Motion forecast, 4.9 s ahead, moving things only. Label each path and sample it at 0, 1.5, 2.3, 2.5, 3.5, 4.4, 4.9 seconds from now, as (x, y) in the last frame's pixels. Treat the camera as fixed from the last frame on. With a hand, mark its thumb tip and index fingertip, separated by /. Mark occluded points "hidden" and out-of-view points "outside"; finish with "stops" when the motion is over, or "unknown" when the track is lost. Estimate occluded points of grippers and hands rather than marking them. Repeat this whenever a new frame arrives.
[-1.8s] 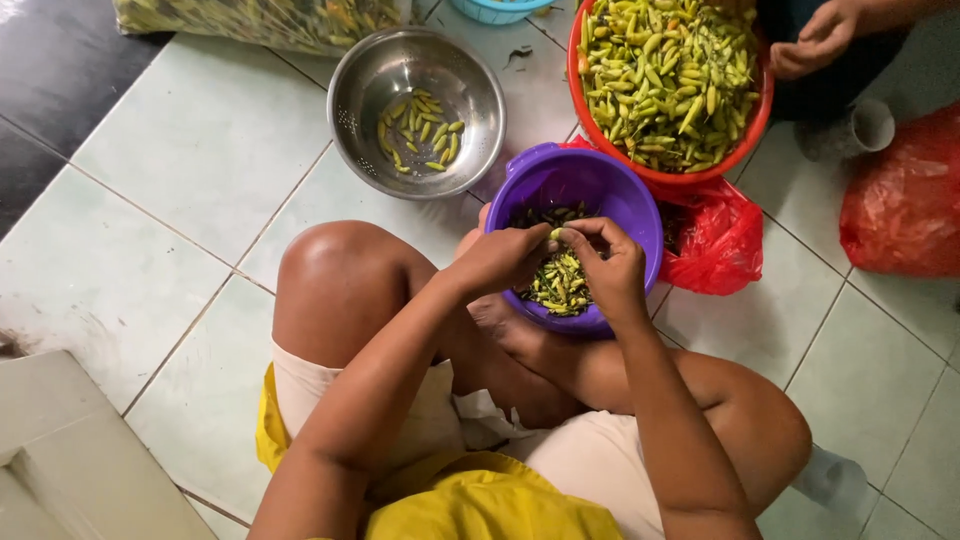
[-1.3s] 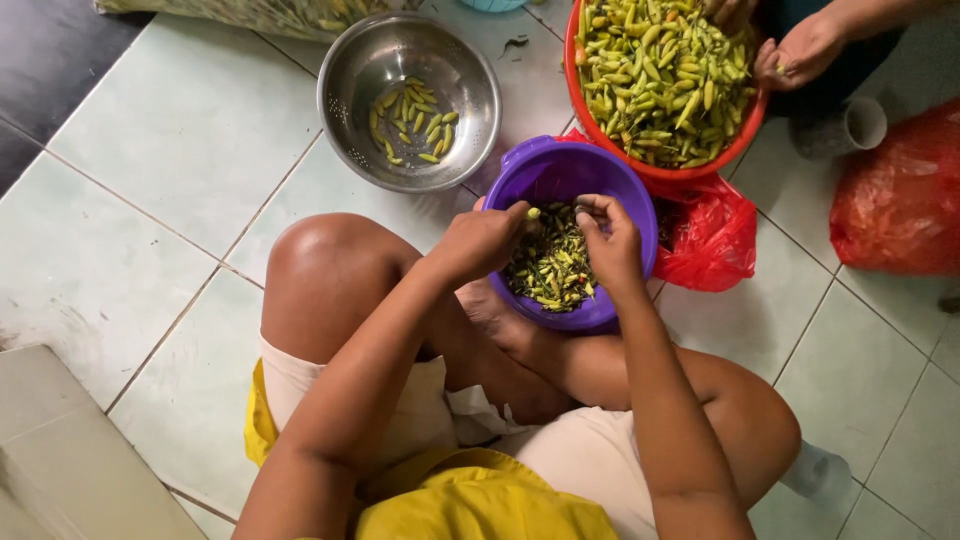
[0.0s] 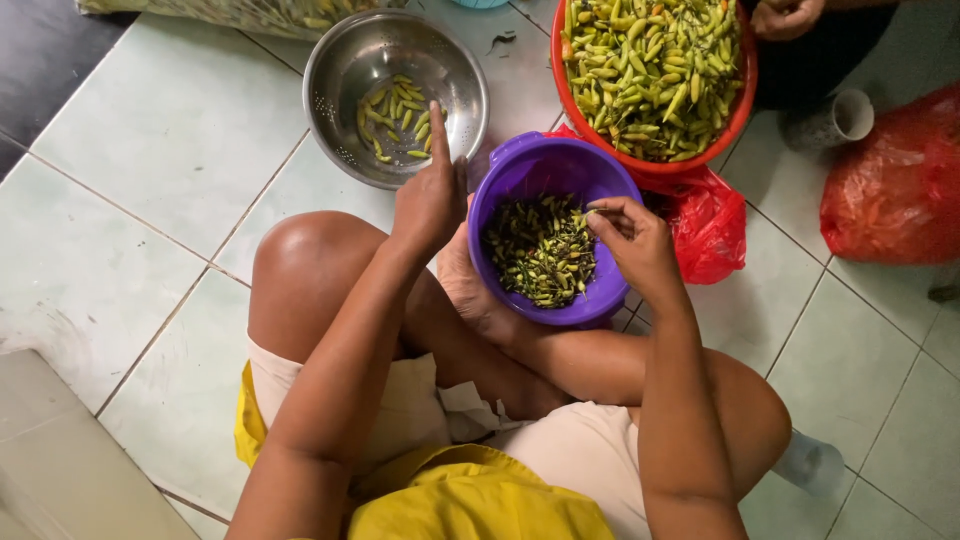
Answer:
left hand: (460, 167)/(427, 110) (511, 235)/(515, 217) (531, 243)/(532, 233) (529, 233)/(532, 223) (521, 227)/(519, 218) (529, 234)/(526, 225) (530, 212)/(526, 218)
right hand: (591, 219)/(591, 202) (554, 279)/(557, 265) (555, 226)/(559, 219) (543, 221)/(547, 218) (563, 277)/(559, 259) (564, 234)/(567, 219) (536, 223)/(536, 220)

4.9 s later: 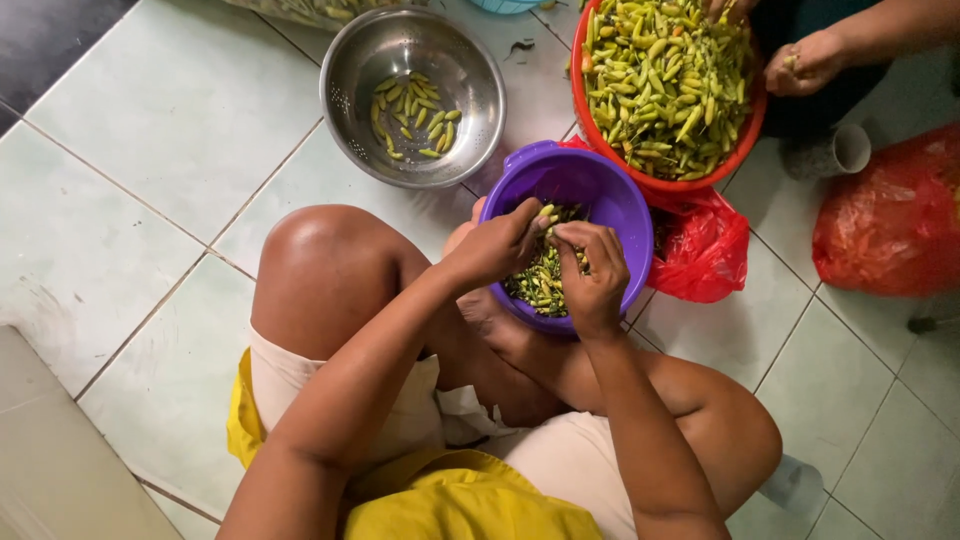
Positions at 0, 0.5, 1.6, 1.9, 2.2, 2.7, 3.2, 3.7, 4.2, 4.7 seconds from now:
small bunch of green chilies: (543, 222) (549, 205) (545, 214) (546, 217) (552, 225) (553, 221) (557, 215) (547, 204) (426, 102) hidden
left hand: (545, 221)/(539, 227) (552, 216)/(547, 223) (541, 229)/(532, 223) (540, 232)/(530, 224) (549, 238)/(541, 235) (551, 232)/(542, 235) (559, 223)/(555, 242) (546, 205)/(545, 220) (447, 143)/(430, 108) (563, 237)/(573, 202)
right hand: (553, 233)/(555, 230) (556, 230)/(562, 229) (558, 272)/(560, 257) (575, 270)/(567, 250) (570, 262)/(565, 250) (570, 240)/(573, 235) (569, 238)/(570, 236) (574, 251)/(576, 236) (563, 246)/(563, 239) (580, 248)/(575, 233)

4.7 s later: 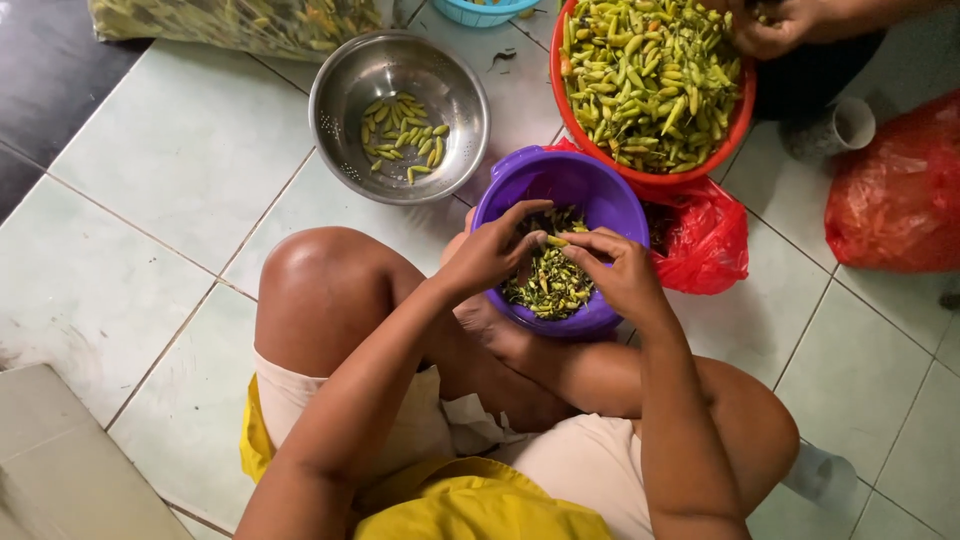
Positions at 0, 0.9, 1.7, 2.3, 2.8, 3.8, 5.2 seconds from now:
thin green chili: (555, 240) (534, 231) (491, 184) (485, 178) hidden hidden hidden
short green chili: hidden hidden hidden (577, 243) (578, 227) (518, 206) hidden
left hand: (546, 239)/(554, 203) (550, 241)/(543, 234) (501, 183)/(498, 178) (498, 177)/(494, 172) (517, 199)/(526, 175) (523, 212)/(526, 201) (550, 241)/(547, 229)
right hand: (564, 248)/(558, 234) (550, 248)/(551, 249) (527, 286)/(526, 272) (581, 247)/(575, 227) (583, 233)/(580, 210) (577, 247)/(566, 226) (558, 226)/(557, 229)

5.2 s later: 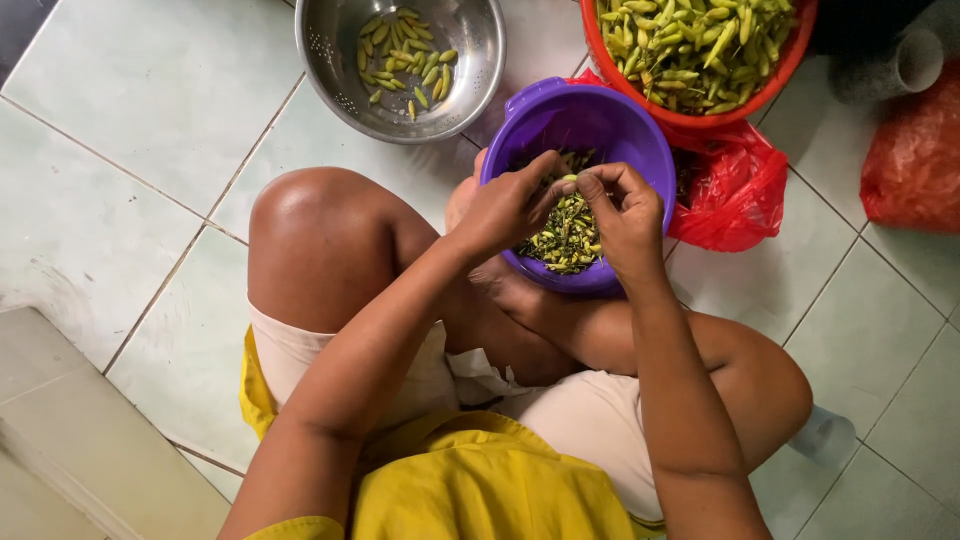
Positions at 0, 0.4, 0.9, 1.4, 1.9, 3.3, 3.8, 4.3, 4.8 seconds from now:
pale green chili: (567, 180) (571, 188) (550, 172) (528, 156) (548, 174) (556, 169) (565, 183) (571, 186) (573, 180)
left hand: (571, 190)/(568, 176) (569, 192)/(563, 180) (546, 200)/(556, 188) (525, 168)/(531, 147) (545, 179)/(542, 173) (544, 160)/(550, 181) (555, 173)/(557, 195) (566, 180)/(562, 196) (561, 172)/(570, 192)
right hand: (581, 173)/(580, 176) (584, 179)/(578, 187) (614, 176)/(604, 178) (581, 263)/(581, 250) (585, 211)/(587, 193) (554, 241)/(554, 232) (585, 220)/(589, 209) (573, 210)/(581, 207) (566, 205)/(567, 203)

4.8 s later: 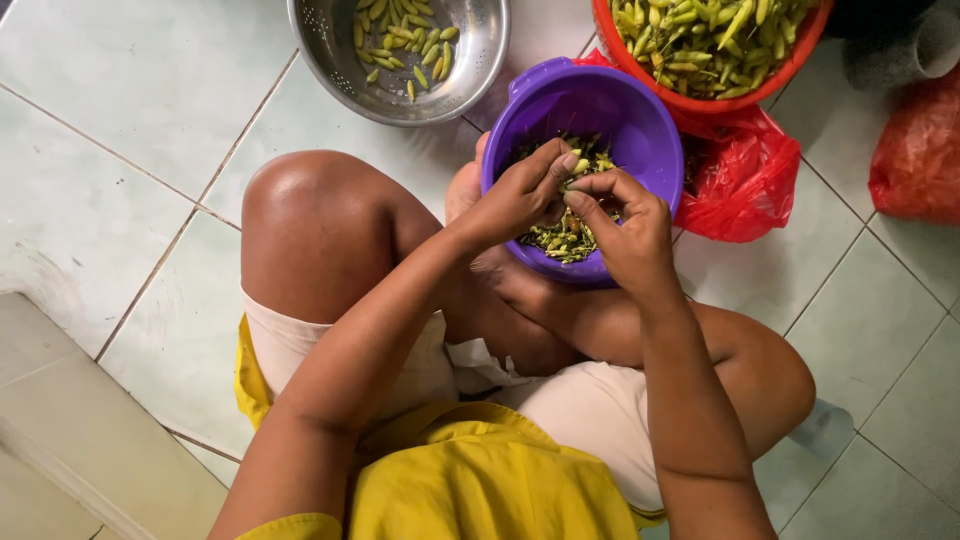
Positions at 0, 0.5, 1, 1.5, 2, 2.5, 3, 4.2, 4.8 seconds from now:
pale green chili: (579, 165) (545, 121) (509, 87) hidden hidden hidden hidden hidden hidden
pale green chili: hidden hidden hidden hidden hidden hidden hidden (590, 163) (540, 114)
left hand: (567, 157)/(575, 178) (530, 112)/(545, 127) (502, 83)/(505, 114) (492, 82)/(476, 33) (580, 166)/(580, 187) (542, 119)/(559, 128) (419, 46)/(441, 23) (580, 158)/(580, 154) (521, 101)/(537, 109)
right hand: (571, 192)/(572, 189) (550, 215)/(554, 209) (539, 215)/(540, 207) (597, 172)/(600, 166) (584, 165)/(589, 160) (569, 186)/(577, 158) (533, 225)/(531, 209) (597, 169)/(600, 151) (532, 201)/(530, 193)

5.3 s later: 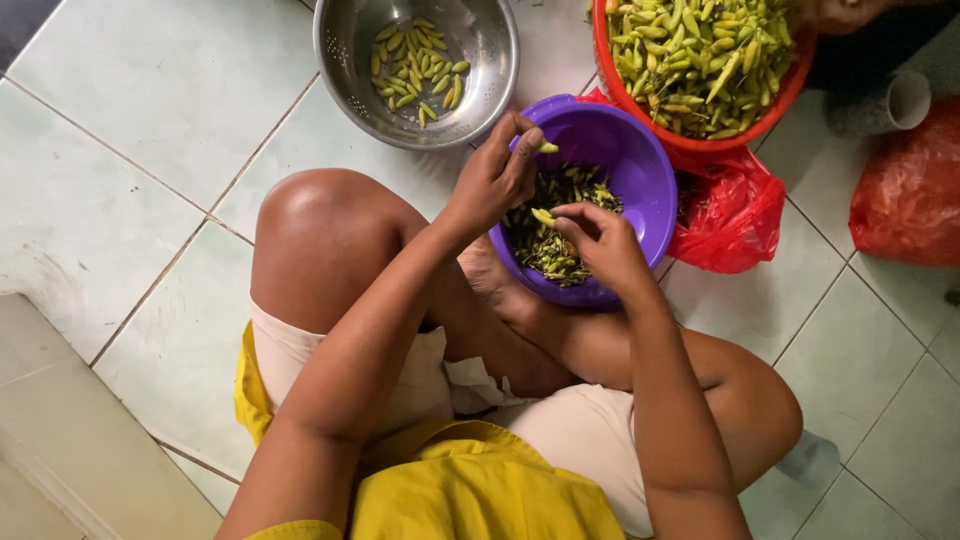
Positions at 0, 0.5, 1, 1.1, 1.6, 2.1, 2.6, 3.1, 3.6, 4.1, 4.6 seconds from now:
pale green chili: (547, 147) (563, 167) (577, 186) (576, 186) (527, 124) hidden hidden hidden hidden hidden hidden
plump yellow-green chili: (543, 216) (574, 195) (574, 199) (572, 204) (533, 142) hidden hidden hidden hidden hidden hidden
small green chili: hidden hidden hidden hidden hidden (552, 198) (584, 185) (581, 191) (572, 197) (540, 146) hidden
left hand: (536, 133)/(543, 142) (561, 171)/(570, 190) (569, 169)/(574, 187) (568, 169)/(573, 187) (515, 116)/(536, 125) (446, 80)/(411, 31) (582, 195)/(583, 191) (573, 190)/(571, 200) (564, 197)/(561, 197) (539, 149)/(539, 146) (422, 71)/(428, 43)
right hand: (558, 224)/(552, 212) (590, 197)/(588, 189) (578, 202)/(592, 203) (579, 207)/(587, 209) (534, 233)/(529, 217) (555, 202)/(558, 195) (598, 183)/(598, 173) (593, 195)/(583, 192) (598, 197)/(594, 196) (512, 222)/(512, 221) (519, 222)/(518, 214)

